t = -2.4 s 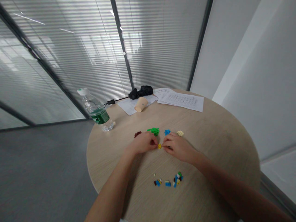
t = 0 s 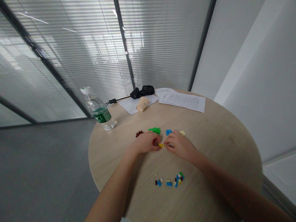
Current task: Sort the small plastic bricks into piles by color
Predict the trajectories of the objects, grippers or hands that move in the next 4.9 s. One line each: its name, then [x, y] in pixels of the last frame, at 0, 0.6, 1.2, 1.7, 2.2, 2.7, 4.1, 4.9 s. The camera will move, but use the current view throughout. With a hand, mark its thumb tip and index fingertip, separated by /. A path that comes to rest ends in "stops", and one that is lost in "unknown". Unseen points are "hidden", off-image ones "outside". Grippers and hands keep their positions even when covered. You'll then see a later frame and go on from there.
small white brick: [161, 180] [161, 180] [161, 180] [160, 180] [179, 140] [182, 143] hidden hidden
left hand: [159, 148]/[158, 145] [159, 147]/[159, 146] [154, 139]/[155, 140] [152, 136]/[153, 138] [155, 144]/[155, 144] [152, 145]/[153, 147] [151, 145]/[152, 146] [153, 141]/[152, 145]
right hand: [166, 145]/[165, 147] [164, 145]/[164, 147] [162, 177]/[161, 179] [162, 182]/[161, 182] [180, 141]/[181, 143] [184, 143]/[184, 145] [179, 150]/[176, 150] [180, 183]/[176, 182]

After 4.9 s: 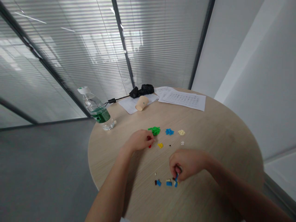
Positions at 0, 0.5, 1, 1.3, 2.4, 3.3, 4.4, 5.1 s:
small blue brick: [176, 178] [175, 179] [174, 177] [174, 177] [175, 129] [170, 132] hidden hidden
left hand: [152, 141]/[151, 144] [152, 141]/[151, 145] [152, 141]/[152, 144] [152, 141]/[151, 145] [153, 138]/[154, 140] [157, 145]/[159, 145] [154, 139]/[156, 140] [155, 139]/[156, 140]
right hand: [180, 182]/[176, 181] [180, 179]/[176, 180] [178, 182]/[172, 182] [179, 180]/[172, 182] [175, 128]/[175, 129] [171, 133]/[170, 135] [177, 173]/[174, 175] [177, 173]/[175, 175]

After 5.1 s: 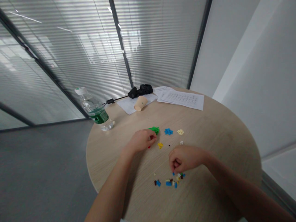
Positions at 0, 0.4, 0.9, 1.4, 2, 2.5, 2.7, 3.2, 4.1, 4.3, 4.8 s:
small blue brick: [173, 173] [173, 139] [171, 130] [171, 130] hidden hidden hidden hidden hidden hidden hidden
small blue brick: [158, 182] [158, 182] [158, 182] [158, 182] [158, 183] [162, 152] [165, 137] [172, 130] [171, 130] hidden hidden
left hand: [154, 139]/[155, 140] [153, 139]/[155, 140] [154, 139]/[155, 141] [154, 139]/[156, 140] [154, 139]/[155, 141] [158, 138]/[158, 142] [165, 140]/[164, 144] [156, 139]/[158, 142] stops
right hand: [177, 173]/[174, 175] [175, 138]/[174, 140] [173, 129]/[172, 131] [172, 129]/[172, 131] [160, 181]/[156, 185] [164, 152]/[164, 154] [168, 137]/[168, 139] [172, 130]/[172, 131] [171, 130]/[170, 130] [165, 157]/[163, 158] [174, 189]/[166, 188]

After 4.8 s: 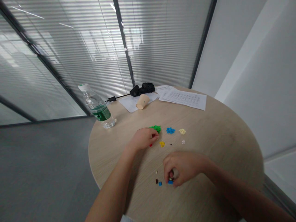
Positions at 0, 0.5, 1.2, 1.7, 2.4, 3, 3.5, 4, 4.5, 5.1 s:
flat blue brick: [170, 182] [170, 181] [175, 128] [171, 129] hidden hidden hidden hidden hidden hidden
thin cream brick: [169, 178] [169, 178] [169, 178] [169, 178] [169, 177] [170, 171] [170, 165] [155, 142] [163, 135] [171, 130]
left hand: [156, 137]/[157, 139] [156, 137]/[157, 139] [157, 137]/[158, 139] [160, 144]/[163, 145] [165, 178]/[172, 179] [166, 170]/[171, 172] [167, 164]/[170, 167] [151, 144]/[153, 145] [161, 138]/[163, 139] [167, 135]/[168, 133]
right hand: [175, 187]/[167, 186] [169, 185]/[168, 186] [176, 129]/[175, 129] [171, 128]/[170, 130] [174, 127]/[173, 128] [174, 127]/[173, 128] [176, 127]/[174, 128] [177, 126]/[175, 128] [174, 129]/[173, 131] [173, 132]/[170, 131]

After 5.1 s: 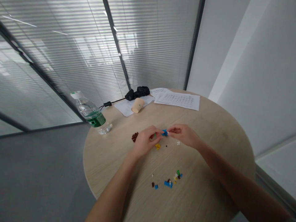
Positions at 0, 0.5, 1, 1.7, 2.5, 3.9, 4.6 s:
thin cream brick: [167, 133] [177, 131] hidden hidden hidden hidden hidden
bunch of mixed-color bricks: [176, 178] [176, 178] [176, 178] [173, 179] [167, 169] stops
long blue brick: [166, 184] [166, 184] [166, 184] [166, 184] [166, 184] [161, 171] [169, 128]
left hand: [162, 138]/[164, 135] [164, 180]/[168, 177] [168, 189]/[170, 182] [158, 190]/[158, 165] [157, 178]/[160, 173] [157, 142]/[158, 143] [155, 141]/[157, 142]
right hand: [168, 134]/[166, 133] [179, 131]/[178, 133] [177, 130]/[176, 129] [175, 186]/[170, 173] [173, 170]/[170, 173] [165, 177]/[163, 178] [172, 129]/[169, 128]

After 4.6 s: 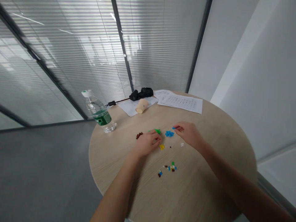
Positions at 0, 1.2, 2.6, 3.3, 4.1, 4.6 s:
tiny blue brick: [169, 168] [169, 168] [167, 139] [169, 136] [168, 136] hidden
left hand: [159, 141]/[161, 142] [160, 143]/[162, 144] [166, 139]/[166, 144] [155, 132]/[155, 133] stops
right hand: [175, 130]/[173, 129] [173, 130]/[170, 130] [168, 141]/[167, 142] [170, 138]/[168, 137] [170, 139]/[168, 141] [169, 149]/[167, 151]

